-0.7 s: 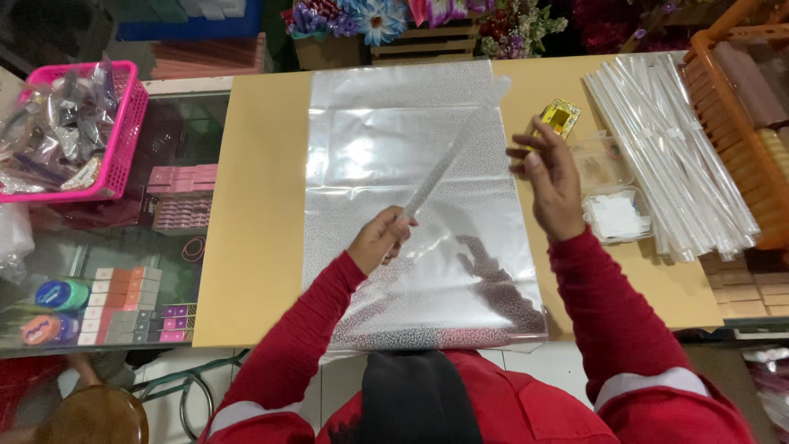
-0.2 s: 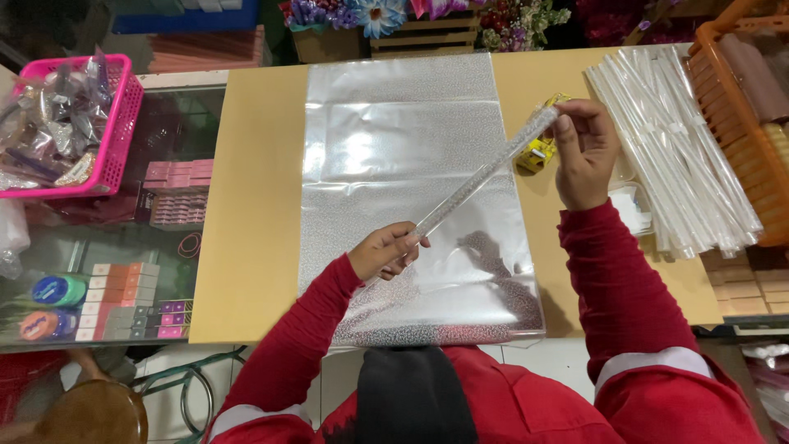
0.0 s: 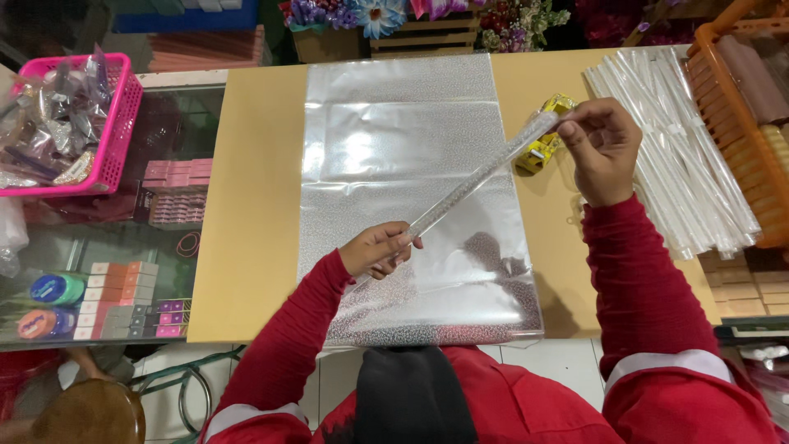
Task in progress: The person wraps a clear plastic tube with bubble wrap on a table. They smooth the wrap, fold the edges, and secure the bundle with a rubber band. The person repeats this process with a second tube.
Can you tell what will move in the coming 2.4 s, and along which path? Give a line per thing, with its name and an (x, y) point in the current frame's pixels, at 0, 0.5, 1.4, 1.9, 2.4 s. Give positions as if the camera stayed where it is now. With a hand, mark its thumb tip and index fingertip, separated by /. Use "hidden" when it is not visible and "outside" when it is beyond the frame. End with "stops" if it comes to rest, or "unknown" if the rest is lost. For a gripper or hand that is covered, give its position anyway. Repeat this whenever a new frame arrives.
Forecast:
rolled clear patterned plastic tube: (454, 199) (451, 210) (431, 197) (431, 199) (429, 191)
left hand: (408, 237)/(417, 245) (406, 243)/(414, 251) (403, 224)/(403, 211) (400, 217)/(400, 209) (398, 201)/(390, 198)
right hand: (560, 121)/(567, 116) (559, 131)/(557, 133) (559, 126)/(548, 136) (558, 144)/(546, 151) (578, 123)/(553, 157)

